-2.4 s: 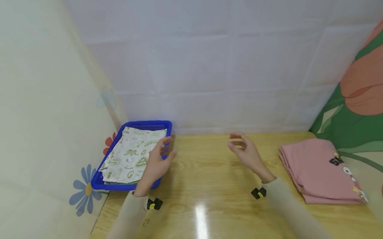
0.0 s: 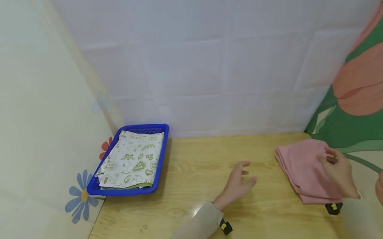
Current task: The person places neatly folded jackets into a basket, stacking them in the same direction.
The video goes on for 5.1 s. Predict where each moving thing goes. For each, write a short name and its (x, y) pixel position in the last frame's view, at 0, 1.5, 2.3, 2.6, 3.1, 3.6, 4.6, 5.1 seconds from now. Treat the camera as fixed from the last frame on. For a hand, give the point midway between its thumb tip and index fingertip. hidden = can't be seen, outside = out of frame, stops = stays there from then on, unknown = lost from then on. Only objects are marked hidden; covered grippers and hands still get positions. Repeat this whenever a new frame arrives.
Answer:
folded pink Snoopy jacket: (312, 170) (312, 170) (307, 171) (305, 172) (302, 174) (301, 170) (281, 157) (263, 153)
left hand: (249, 170) (285, 170) (283, 170) (284, 172) (276, 170) (274, 164) (254, 148) (234, 145)
right hand: (318, 153) (320, 162) (320, 161) (321, 164) (318, 162) (317, 159) (297, 150) (278, 144)

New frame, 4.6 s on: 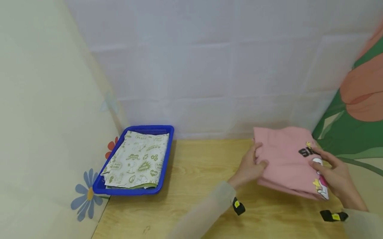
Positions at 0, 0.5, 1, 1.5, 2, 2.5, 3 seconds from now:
folded pink Snoopy jacket: (288, 161) (269, 156) (245, 151) (233, 149) (214, 149) (198, 145) hidden
left hand: (259, 151) (239, 147) (219, 145) (203, 144) (184, 146) (167, 141) unknown
right hand: (303, 153) (284, 147) (257, 145) (243, 144) (226, 143) (211, 138) unknown

